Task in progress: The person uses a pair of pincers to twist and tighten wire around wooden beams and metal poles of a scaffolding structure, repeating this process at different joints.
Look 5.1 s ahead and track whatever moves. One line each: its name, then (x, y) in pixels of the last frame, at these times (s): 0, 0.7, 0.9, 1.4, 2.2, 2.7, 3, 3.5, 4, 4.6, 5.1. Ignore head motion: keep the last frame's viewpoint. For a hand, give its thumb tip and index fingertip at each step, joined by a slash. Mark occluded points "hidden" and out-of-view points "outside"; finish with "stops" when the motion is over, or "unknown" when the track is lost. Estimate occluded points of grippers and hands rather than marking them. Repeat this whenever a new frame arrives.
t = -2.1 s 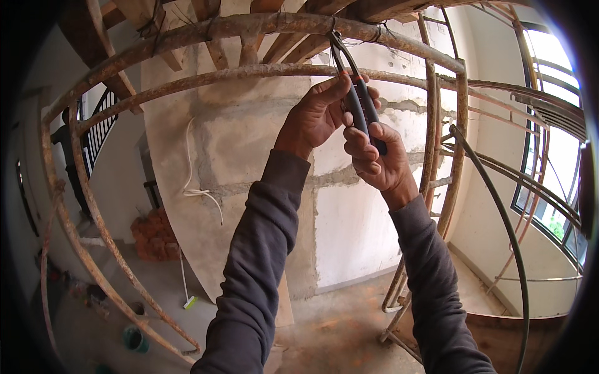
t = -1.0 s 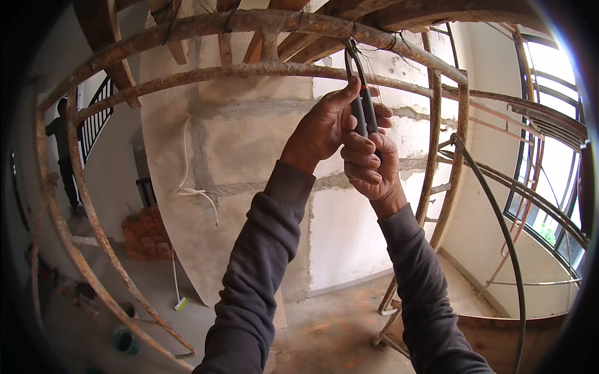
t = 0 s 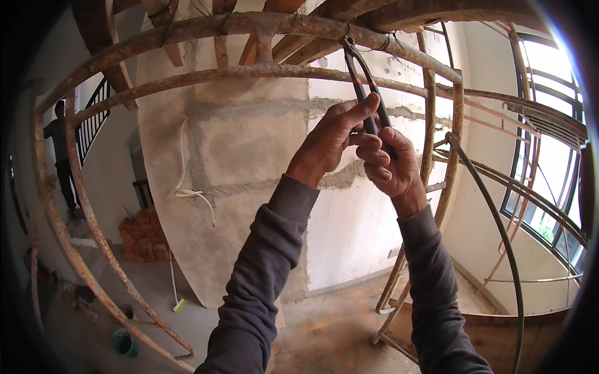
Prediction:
black-handled pincers: (368, 93) (370, 101) (377, 97) (386, 227) (372, 348) (380, 350) (364, 354) (346, 343) (359, 326) (375, 326) (380, 320)
short piece of tie wire: (346, 36) (355, 48) (361, 44) (388, 169) (288, 339) hidden hidden hidden hidden hidden hidden
left hand: (371, 93)/(379, 114) (392, 107)/(373, 115) (404, 124)/(381, 129) (322, 254)/(322, 250) (281, 344)/(281, 345) (269, 371)/(267, 372) (308, 340)/(310, 333) (332, 349)/(331, 337) (317, 126)/(313, 114) (351, 36)/(332, 29) (336, 30)/(328, 32)
right hand: (390, 124)/(363, 124) (365, 134)/(361, 141) (386, 132)/(369, 139) (386, 268)/(365, 263) (388, 370)/(372, 357) (388, 372)/(374, 364) (377, 373)/(362, 363) (348, 366)/(340, 354) (363, 351)/(351, 337) (379, 347)/(368, 338) (385, 340)/(374, 333)

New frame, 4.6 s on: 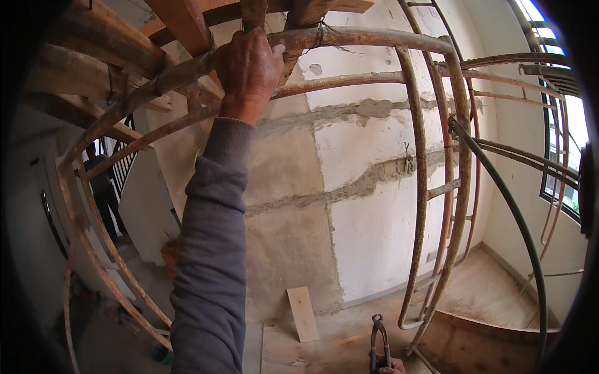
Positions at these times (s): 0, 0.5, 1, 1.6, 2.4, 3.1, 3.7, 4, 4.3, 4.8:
black-handled pincers: (380, 349) (384, 343) (414, 218) (348, 67) (351, 56) (363, 47) (370, 43) (370, 42) (364, 51) (364, 60)
left hand: (284, 45)/(262, 46) (269, 45)/(264, 49) (371, 175)/(363, 180) (346, 94)/(358, 109) (340, 78)/(350, 94) (368, 63)/(379, 78) (377, 54)/(392, 68) (381, 51)/(396, 63) (370, 62)/(381, 78) (363, 74)/(376, 90)
right hand: (380, 372)/(371, 360) (386, 366)/(377, 356) (424, 281)/(399, 227) (394, 111)/(354, 89) (403, 80)/(370, 77) (416, 58)/(406, 63) (423, 53)/(400, 41) (420, 51)/(398, 38) (411, 67)/(391, 57) (405, 89)/(388, 70)

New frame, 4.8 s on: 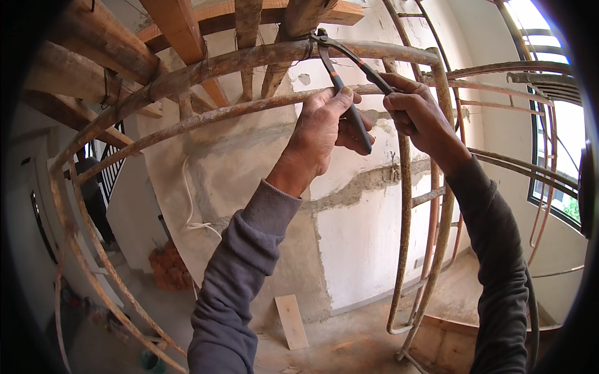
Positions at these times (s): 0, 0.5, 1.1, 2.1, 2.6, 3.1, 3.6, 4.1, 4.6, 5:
black-handled pincers: (348, 72) (343, 80) (378, 106) (407, 144) (405, 152) (387, 151) (357, 131) (331, 115) (318, 94) (324, 95)
left hand: (347, 87)/(360, 101) (337, 99)/(349, 112) (346, 106)/(349, 112) (323, 56)/(323, 58) (317, 56)/(319, 60) (304, 64)/(300, 65) (309, 76)/(296, 76) (315, 141)/(317, 139) (294, 110)/(296, 112) (318, 109)/(314, 119)
right hand: (388, 100)/(373, 82) (376, 107)/(362, 92) (396, 143)/(383, 125) (419, 183)/(405, 161) (424, 189)/(410, 166) (412, 188)/(398, 168) (389, 166)/(372, 148) (374, 150)/(359, 135) (371, 120)/(357, 111) (364, 121)/(350, 113)

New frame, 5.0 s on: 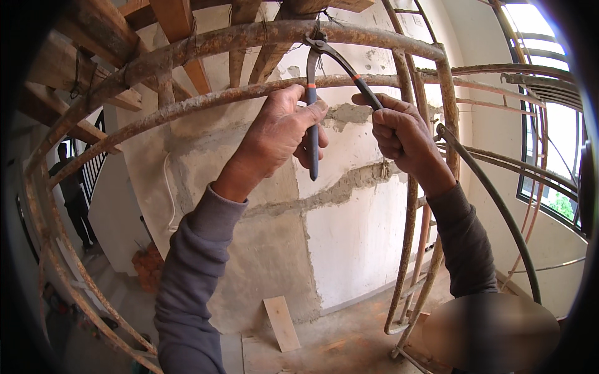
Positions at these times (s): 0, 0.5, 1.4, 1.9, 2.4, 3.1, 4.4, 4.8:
black-handled pincers: (333, 82) (342, 83) (346, 81) (342, 81) (353, 81) (358, 83) (349, 87) (342, 82)
left hand: (329, 97)/(321, 109) (335, 97)/(334, 110) (348, 83)/(354, 95) (344, 59)/(369, 76) (370, 66)/(380, 83) (382, 72)/(381, 88) (382, 84)/(368, 111) (385, 86)/(365, 119)
right hand: (377, 114)/(359, 104) (387, 114)/(368, 105) (379, 108)/(361, 102) (372, 106)/(362, 112) (368, 141)/(376, 99) (368, 125)/(382, 104) (349, 129)/(358, 114) (348, 146)/(358, 139)

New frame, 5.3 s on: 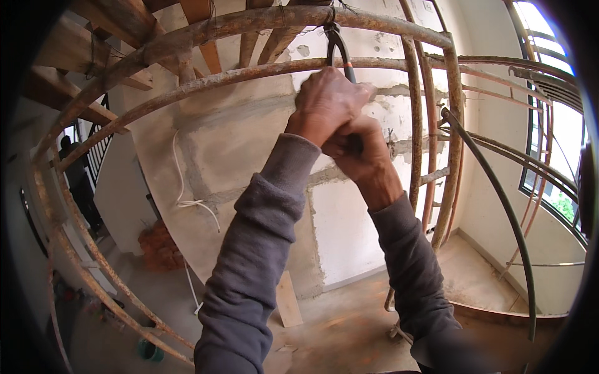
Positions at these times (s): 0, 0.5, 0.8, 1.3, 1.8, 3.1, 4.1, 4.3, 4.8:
black-handled pincers: (341, 67) (351, 72) (351, 73) (351, 79) (334, 77) (371, 232) (401, 315) (385, 312) (368, 309)
left hand: (365, 92)/(335, 94) (376, 85)/(374, 99) (372, 90)/(369, 102) (376, 98)/(358, 118) (357, 250)/(355, 248) (249, 194)/(257, 191) (315, 31)/(328, 38) (319, 31)/(327, 35) (305, 35)/(315, 37)
right hand: (341, 125)/(341, 118) (359, 126)/(361, 116) (356, 123)/(355, 114) (365, 129)/(361, 125) (359, 86)/(328, 102) (374, 283)/(351, 239) (397, 350)/(393, 320) (385, 344)/(376, 317) (369, 336)/(361, 314)

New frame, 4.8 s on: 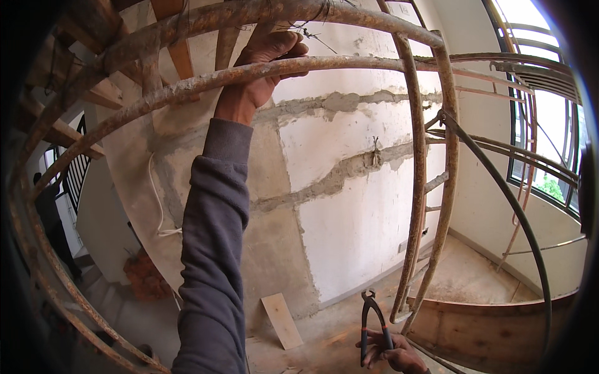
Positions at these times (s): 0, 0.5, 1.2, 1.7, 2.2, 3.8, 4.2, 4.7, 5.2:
black-handled pincers: (375, 328) (381, 312) (332, 155) (299, 93) (289, 84) (299, 81) (300, 81) (300, 82) (306, 80)
twisted tie wire loop: (316, 17) (313, 18) (323, 10) (320, 10) (301, 12) (305, 16) (303, 17) (306, 14) (311, 14)
left hand: (283, 34)/(294, 37) (295, 103)/(287, 87) (310, 45)/(303, 36) (272, 34)/(270, 33) (255, 41)/(257, 37) (254, 45)/(250, 40) (256, 48)/(253, 37) (311, 111)/(281, 102) (333, 89)/(309, 103)
right hand: (382, 356)/(369, 335) (388, 347)/(372, 317) (347, 208)/(320, 164) (305, 150)/(290, 100) (289, 130)/(289, 83) (296, 128)/(285, 105) (299, 127)/(284, 108) (294, 124)/(288, 114) (295, 104)/(291, 99)

